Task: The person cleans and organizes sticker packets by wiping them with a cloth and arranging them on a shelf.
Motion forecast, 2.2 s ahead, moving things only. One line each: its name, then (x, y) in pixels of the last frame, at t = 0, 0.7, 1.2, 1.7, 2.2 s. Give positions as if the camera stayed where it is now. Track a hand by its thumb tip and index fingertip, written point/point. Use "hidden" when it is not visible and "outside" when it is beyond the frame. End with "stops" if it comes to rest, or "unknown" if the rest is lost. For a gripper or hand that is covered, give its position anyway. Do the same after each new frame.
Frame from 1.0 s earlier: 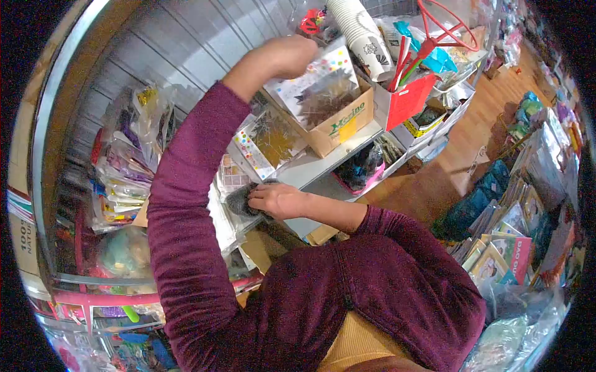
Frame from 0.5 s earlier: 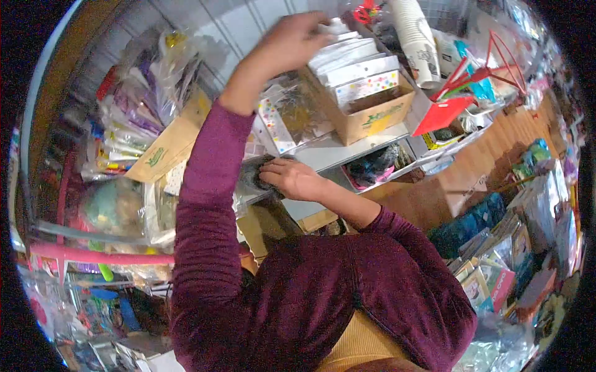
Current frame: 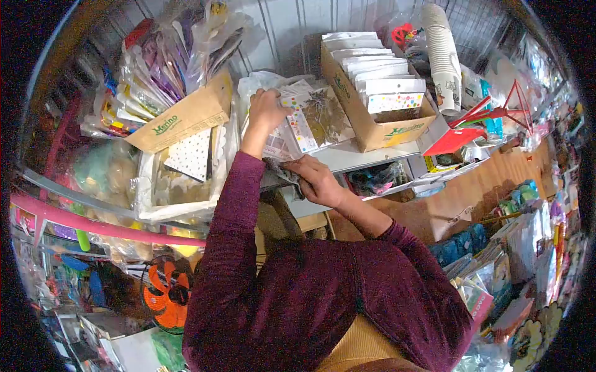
dark gray cloth: (285, 173) (299, 128) (298, 107) (341, 71) (276, 126)
polka-dot packet with gold stickers: (317, 119) (287, 132) (293, 126) (265, 74) (287, 137)
left hand: (290, 110)/(276, 95) (270, 131)/(261, 117) (274, 139)/(267, 126) (232, 125)/(233, 106) (289, 174)/(292, 167)
right hand: (301, 181)/(288, 167) (315, 143)/(304, 120) (301, 127)/(297, 106) (355, 97)/(352, 76) (291, 149)/(279, 133)

